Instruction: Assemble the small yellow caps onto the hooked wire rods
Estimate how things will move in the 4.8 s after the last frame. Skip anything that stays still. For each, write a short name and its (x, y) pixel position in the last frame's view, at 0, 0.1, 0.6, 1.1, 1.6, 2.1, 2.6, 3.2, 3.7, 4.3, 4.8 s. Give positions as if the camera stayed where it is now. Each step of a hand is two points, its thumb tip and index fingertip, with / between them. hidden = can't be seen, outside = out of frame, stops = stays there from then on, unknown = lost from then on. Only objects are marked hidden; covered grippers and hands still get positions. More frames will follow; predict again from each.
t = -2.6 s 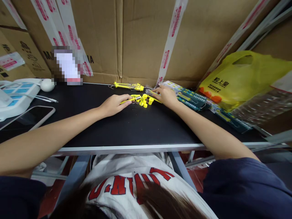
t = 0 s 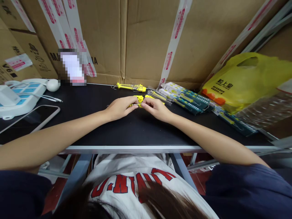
yellow plastic rod with wire hook: (134, 105) (134, 104) (136, 107) (137, 107) (137, 106) (137, 106) (138, 106) (137, 96) (138, 103) (132, 106) (133, 108)
left hand: (137, 107)/(136, 107) (137, 106)/(137, 107) (136, 109)/(136, 108) (137, 107)/(136, 107) (137, 107)/(137, 106) (138, 107)/(136, 107) (137, 106)/(136, 106) (131, 99)/(131, 97) (134, 106)/(135, 105) (134, 108)/(136, 106) (133, 111)/(135, 105)
right hand: (140, 104)/(144, 109) (140, 104)/(144, 109) (139, 105)/(144, 111) (139, 107)/(143, 112) (140, 106)/(143, 111) (140, 105)/(143, 112) (142, 103)/(144, 111) (144, 99)/(148, 104) (140, 106)/(141, 105) (139, 104)/(139, 102) (136, 112)/(137, 107)

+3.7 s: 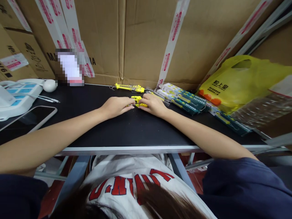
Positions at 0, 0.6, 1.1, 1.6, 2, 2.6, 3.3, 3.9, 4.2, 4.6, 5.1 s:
yellow plastic rod with wire hook: (136, 103) (130, 106) (132, 109) (136, 94) (131, 94) (131, 100) (133, 102) (135, 109) (134, 109) (134, 109) (134, 106)
left hand: (132, 107)/(133, 105) (132, 109)/(135, 107) (131, 112)/(134, 106) (130, 96)/(131, 90) (134, 97)/(134, 94) (129, 105)/(129, 100) (136, 105)/(137, 102) (137, 111)/(137, 110) (135, 111)/(139, 99) (136, 111)/(141, 99) (134, 108)/(139, 97)
right hand: (138, 107)/(140, 105) (137, 105)/(137, 103) (135, 112)/(135, 107) (143, 99)/(149, 101) (137, 112)/(139, 112) (141, 104)/(141, 99) (136, 110)/(138, 112) (141, 103)/(143, 101) (140, 104)/(141, 103) (138, 105)/(139, 110) (136, 110)/(140, 112)

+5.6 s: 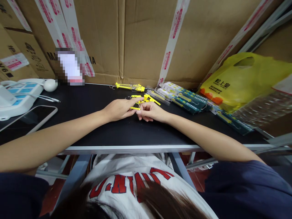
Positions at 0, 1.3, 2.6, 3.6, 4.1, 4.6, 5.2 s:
yellow plastic rod with wire hook: (135, 108) (136, 108) (136, 107) (137, 105) (137, 105) (137, 100) (137, 101)
left hand: (135, 110)/(142, 99) (134, 110)/(139, 100) (133, 109)/(138, 99) (134, 106)/(131, 106) (135, 105)/(132, 106) (136, 102)/(132, 101) (135, 101)/(131, 100)
right hand: (135, 112)/(142, 116) (135, 112)/(140, 116) (135, 109)/(138, 117) (135, 107)/(139, 116) (135, 107)/(140, 116) (136, 102)/(140, 113) (135, 103)/(141, 114)

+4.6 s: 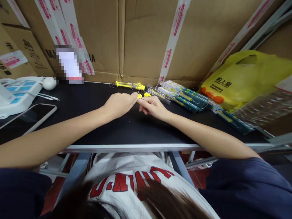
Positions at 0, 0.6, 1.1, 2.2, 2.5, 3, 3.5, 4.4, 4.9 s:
yellow plastic rod with wire hook: (138, 99) (137, 99) (137, 99) (132, 101) (132, 104) (134, 106) (135, 98) (134, 92) (133, 93)
left hand: (136, 101)/(133, 99) (135, 100)/(132, 99) (130, 95)/(126, 96) (129, 104)/(130, 102) (131, 106)/(132, 106) (134, 110)/(137, 105) (133, 99)/(132, 92) (125, 90)/(125, 90) (126, 90)/(126, 91)
right hand: (137, 100)/(141, 112) (135, 102)/(141, 112) (134, 105)/(142, 115) (144, 106)/(150, 108) (144, 105)/(149, 103) (138, 108)/(139, 109) (140, 100)/(145, 102) (144, 102)/(148, 98) (144, 107)/(141, 103)

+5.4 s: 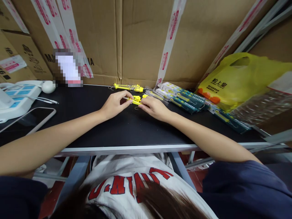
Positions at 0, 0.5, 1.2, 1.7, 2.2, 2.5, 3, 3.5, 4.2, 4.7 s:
yellow capped rod with metal spring: (129, 88) (129, 88) (129, 88) (129, 88) (129, 88) (130, 87) (129, 87) (127, 87) (130, 93) (129, 99)
left hand: (133, 101)/(132, 97) (132, 116)/(132, 103) (132, 124)/(135, 109) (156, 147)/(161, 126) (156, 107)/(163, 106) (129, 91)/(131, 87) (124, 90)/(127, 88) (119, 90)/(122, 86) (123, 96)/(128, 92) (129, 103)/(129, 98)
right hand: (139, 105)/(143, 109) (159, 92)/(161, 95) (141, 106)/(137, 106) (143, 105)/(138, 105) (142, 101)/(140, 100) (136, 107)/(140, 91) (130, 103)/(132, 94) (130, 97)/(131, 94) (145, 87)/(147, 99) (142, 89)/(145, 103)

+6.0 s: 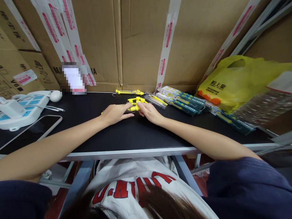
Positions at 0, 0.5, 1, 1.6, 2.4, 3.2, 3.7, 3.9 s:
right hand: (137, 102)/(142, 114) (137, 103)/(141, 113) (136, 105)/(140, 112) (137, 104)/(140, 110) (135, 108)/(139, 113) (136, 102)/(141, 114) (135, 107)/(138, 110) (137, 104)/(139, 112)

